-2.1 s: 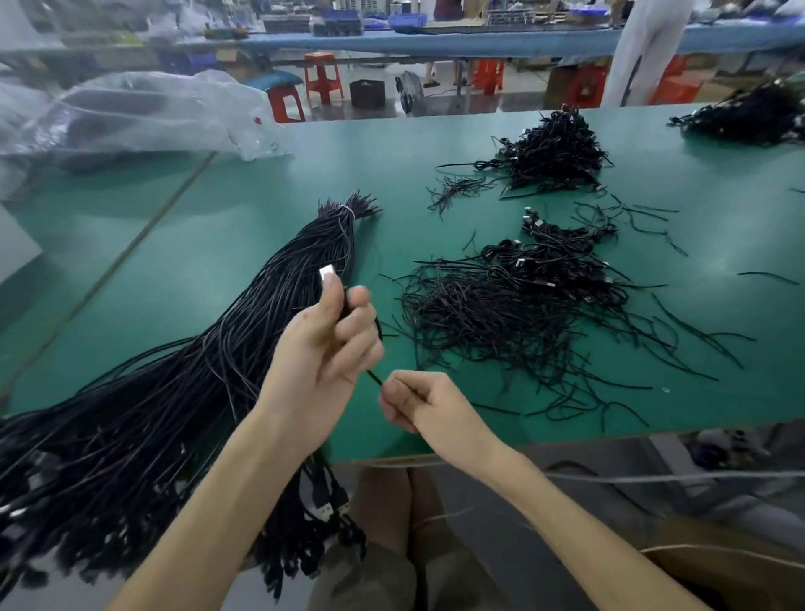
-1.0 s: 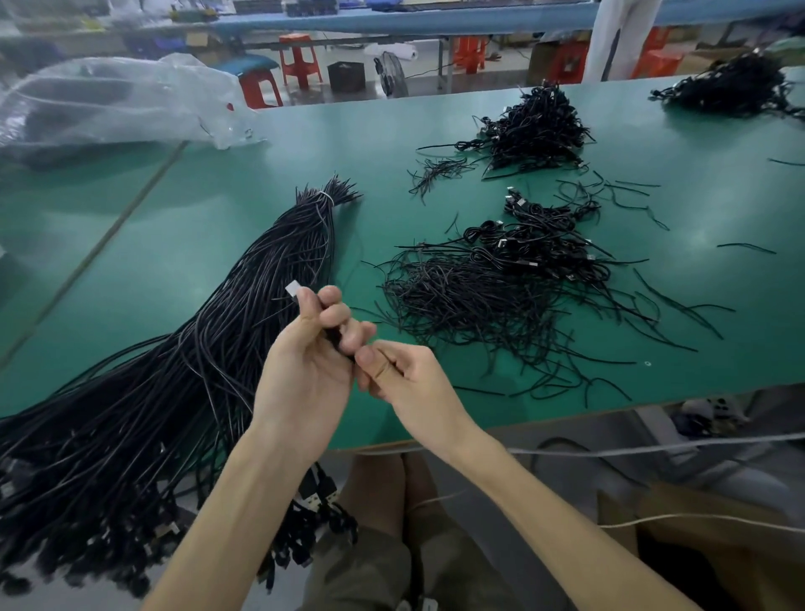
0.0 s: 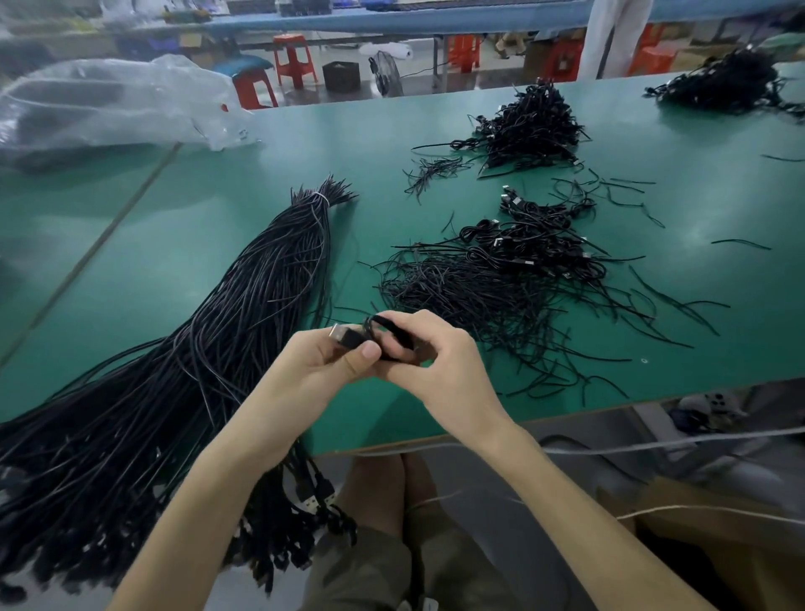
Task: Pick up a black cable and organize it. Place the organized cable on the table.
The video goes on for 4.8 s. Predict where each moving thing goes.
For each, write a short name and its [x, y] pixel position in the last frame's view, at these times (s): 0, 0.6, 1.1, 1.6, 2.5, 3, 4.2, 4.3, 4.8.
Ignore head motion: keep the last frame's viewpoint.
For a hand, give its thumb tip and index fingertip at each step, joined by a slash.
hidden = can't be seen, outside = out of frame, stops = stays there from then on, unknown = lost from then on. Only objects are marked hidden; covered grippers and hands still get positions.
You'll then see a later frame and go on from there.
black USB cable: [377, 334] [371, 350] [375, 353] [375, 329] [363, 323] [370, 327] [408, 357] [407, 360] [392, 353]
black twist tie: hidden hidden hidden hidden [459, 251] [379, 325] [390, 372] [388, 375] [382, 370]
left hand: [376, 344]/[399, 349] [372, 358]/[378, 354] [392, 358]/[378, 377] [364, 329]/[347, 366] [348, 326]/[352, 356] [362, 332]/[371, 360] [393, 345]/[377, 389] [393, 348]/[377, 393] [373, 344]/[359, 383]
right hand: [374, 362]/[376, 318] [389, 365]/[394, 368] [411, 359]/[397, 363] [387, 295]/[404, 301] [451, 249]/[454, 261] [381, 327]/[386, 337] [372, 391]/[364, 342] [376, 394]/[369, 348] [389, 370]/[397, 375]

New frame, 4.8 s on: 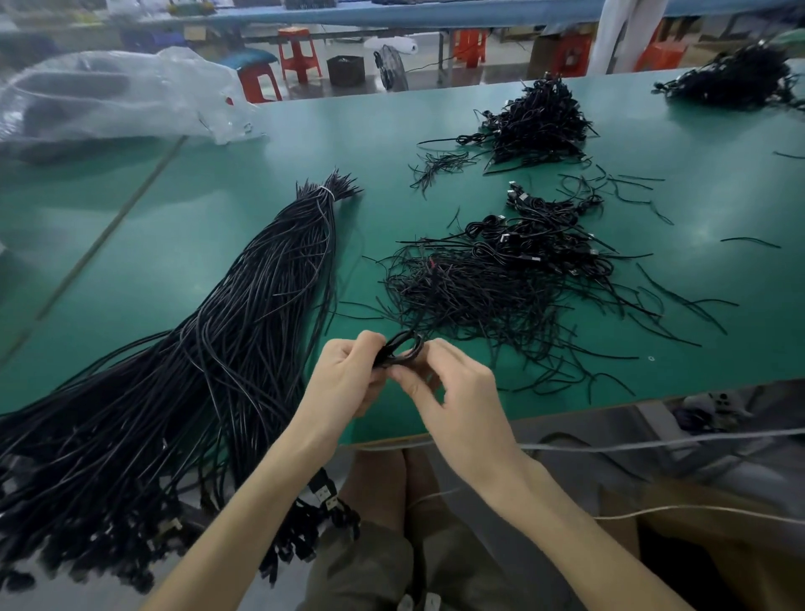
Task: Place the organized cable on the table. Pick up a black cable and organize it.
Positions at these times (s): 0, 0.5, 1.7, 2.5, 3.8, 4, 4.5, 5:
black USB cable: [398, 349] [411, 360] [405, 352] [387, 361] [506, 231] [506, 231] hidden hidden
black USB cable: hidden hidden hidden hidden hidden hidden [370, 357] [389, 307]
black twist tie: [387, 365] [418, 360] [417, 351] [397, 362] hidden hidden hidden hidden
left hand: [379, 339]/[365, 379] [403, 339]/[397, 402] [380, 365]/[406, 337] [381, 350]/[397, 336] [286, 329]/[258, 312] [290, 318]/[271, 319] [366, 353]/[359, 360] [322, 345]/[314, 373]
right hand: [395, 365]/[403, 371] [427, 354]/[432, 370] [420, 355]/[424, 368] [406, 364]/[411, 376] [490, 258]/[484, 251] [467, 305]/[457, 294] [385, 366]/[367, 349] [499, 266]/[480, 280]

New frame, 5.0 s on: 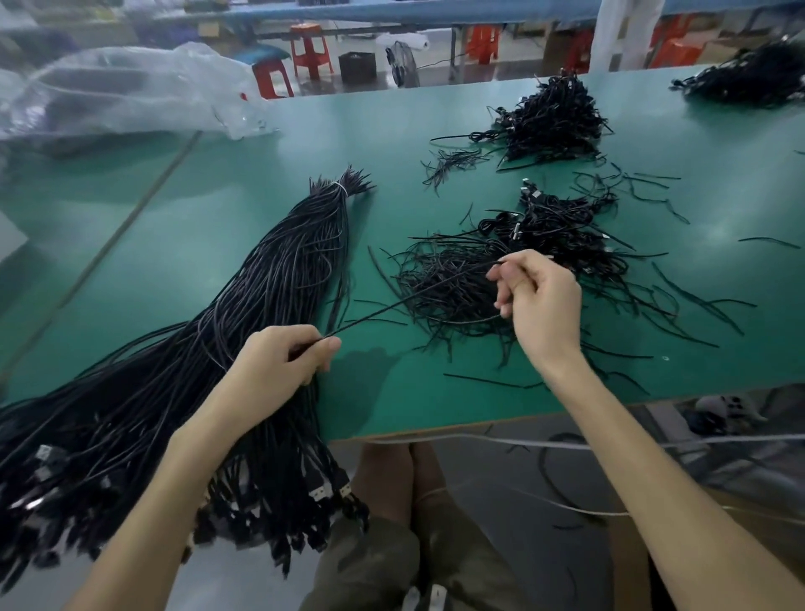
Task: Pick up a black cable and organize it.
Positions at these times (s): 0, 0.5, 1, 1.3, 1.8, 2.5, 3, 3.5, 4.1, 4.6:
black USB cable: [402, 301] [389, 274] [438, 352] [424, 338] [398, 333] [426, 350] [359, 321] [379, 310] [373, 336] [354, 318]
left hand: [335, 338]/[327, 365] [291, 280]/[304, 269] [374, 321]/[387, 352] [367, 307]/[395, 314] [279, 266]/[281, 257] [409, 441]/[410, 478] [337, 248]/[411, 256] [390, 307]/[406, 290] [400, 336]/[393, 366] [343, 265]/[354, 292]
right hand: [513, 261]/[494, 275] [538, 314]/[520, 324] [526, 348]/[503, 349] [521, 341]/[503, 346] [526, 364]/[509, 375] [516, 303]/[502, 318] [413, 384]/[409, 413] [421, 317]/[426, 358] [403, 319]/[406, 350] [382, 345]/[387, 373]

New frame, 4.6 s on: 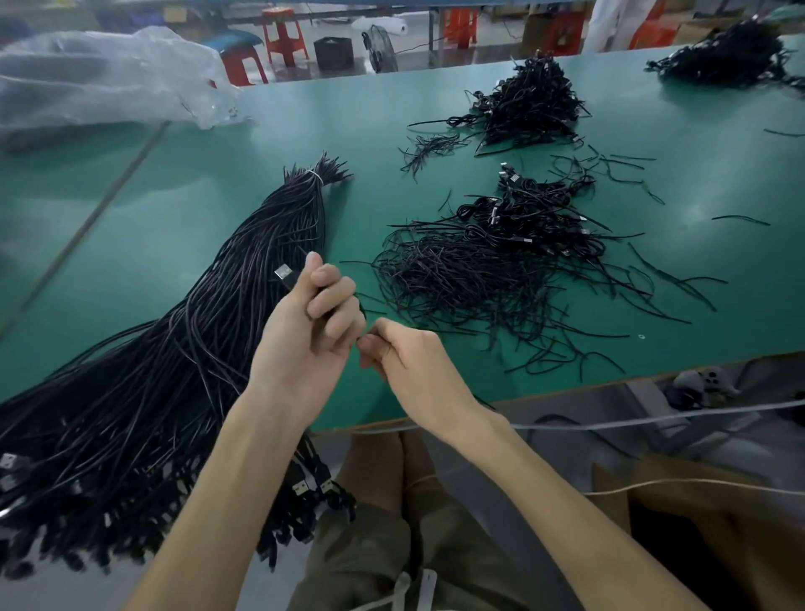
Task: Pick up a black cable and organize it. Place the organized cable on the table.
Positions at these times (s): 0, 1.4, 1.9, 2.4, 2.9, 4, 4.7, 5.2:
black USB cable: [330, 309] [381, 336] [382, 364] [383, 330] [363, 318] [405, 328] [402, 342] [397, 354]
black twist tie: hidden hidden hidden hidden [442, 375] [397, 335] [388, 361] [385, 369]
left hand: [316, 255]/[327, 282] [372, 341]/[384, 353] [394, 372]/[382, 353] [376, 326]/[357, 367] [350, 319]/[344, 354] [396, 327]/[393, 369] [390, 326]/[367, 376] [380, 337]/[365, 382]
right hand: [360, 336]/[367, 364] [364, 366]/[385, 343] [419, 370]/[412, 379] [414, 349]/[416, 308] [451, 373]/[463, 375] [398, 333]/[417, 343] [381, 375]/[380, 310] [386, 371]/[404, 379]

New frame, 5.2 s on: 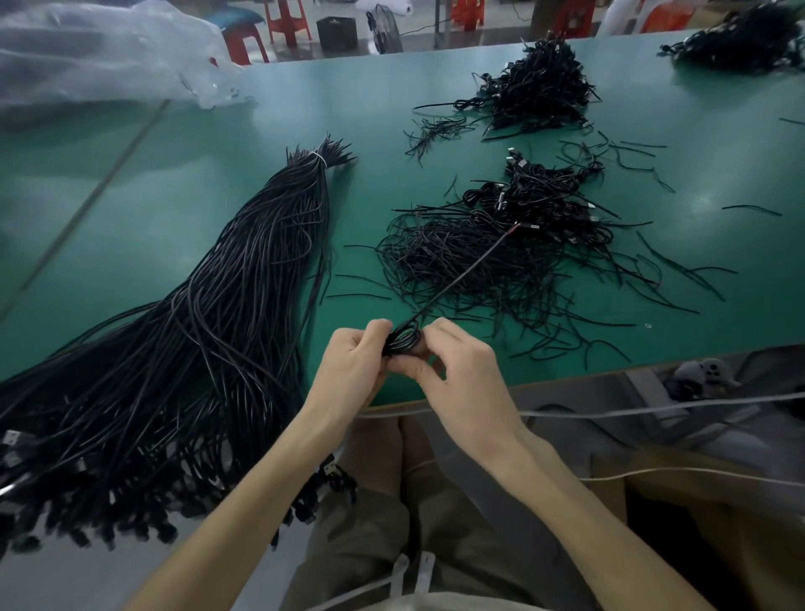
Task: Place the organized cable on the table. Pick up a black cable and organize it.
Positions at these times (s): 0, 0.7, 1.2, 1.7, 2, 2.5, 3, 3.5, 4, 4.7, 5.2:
black USB cable: [402, 339] [398, 340] [402, 316] [414, 289] [409, 267] [411, 285] [387, 325] [403, 304] hidden hidden hidden
black USB cable: hidden hidden hidden hidden hidden hidden hidden hidden hidden [356, 268] [423, 283]
black twist tie: [390, 354] [390, 355] [407, 319] [415, 301] [418, 279] [422, 289] [397, 315] [413, 295] hidden hidden hidden
left hand: [385, 322]/[370, 366] [384, 328]/[374, 368] [385, 297]/[402, 328] [403, 308]/[419, 274] [416, 282]/[415, 284] [379, 291]/[411, 275] [401, 289]/[385, 313] [370, 266]/[370, 306] [266, 299]/[233, 297] [370, 303]/[363, 314] [370, 293]/[377, 300]
right hand: [391, 356]/[409, 364] [391, 354]/[388, 361] [420, 317]/[428, 336] [415, 317]/[412, 324] [406, 303]/[407, 321] [437, 297]/[433, 311] [406, 313]/[417, 332] [422, 290]/[430, 306] [487, 243]/[484, 243] [387, 334]/[365, 274] [501, 273]/[482, 287]

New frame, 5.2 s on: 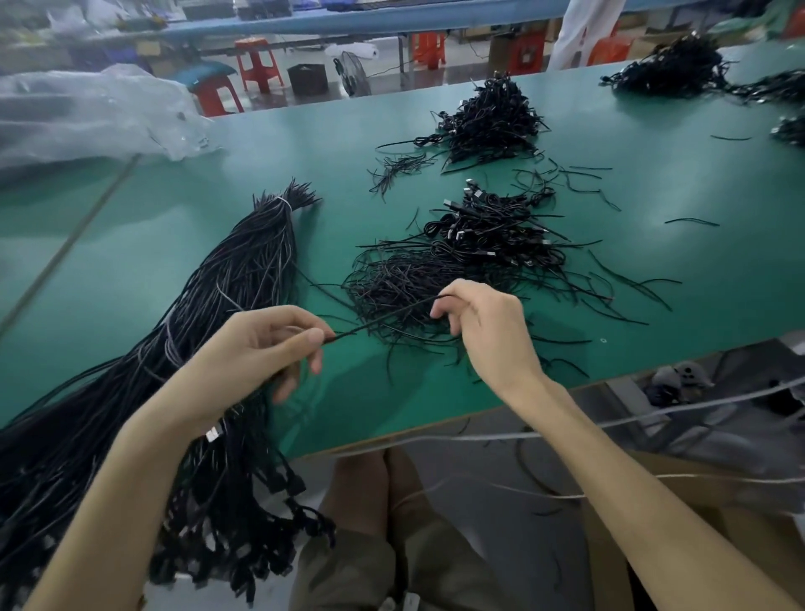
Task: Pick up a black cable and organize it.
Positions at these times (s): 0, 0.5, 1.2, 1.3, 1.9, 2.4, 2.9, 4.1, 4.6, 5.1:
black USB cable: [377, 320] [336, 270] [348, 371] [374, 364] [316, 319] [256, 352] [294, 329] [284, 324] [271, 343] [287, 330]
left hand: [322, 335]/[332, 341] [190, 269]/[252, 249] [270, 306]/[260, 381] [341, 399]/[330, 463] [311, 335]/[349, 324] [199, 268]/[242, 303] [308, 333]/[327, 349] [296, 309]/[334, 295] [264, 290]/[274, 353] [301, 293]/[304, 355]
right hand: [453, 303]/[437, 319] [449, 312]/[436, 332] [446, 335]/[438, 358] [439, 321]/[433, 346] [355, 305]/[347, 335] [302, 371]/[311, 407] [313, 310]/[322, 347] [304, 315]/[312, 357] [322, 353]/[331, 381] [290, 386]/[294, 322]

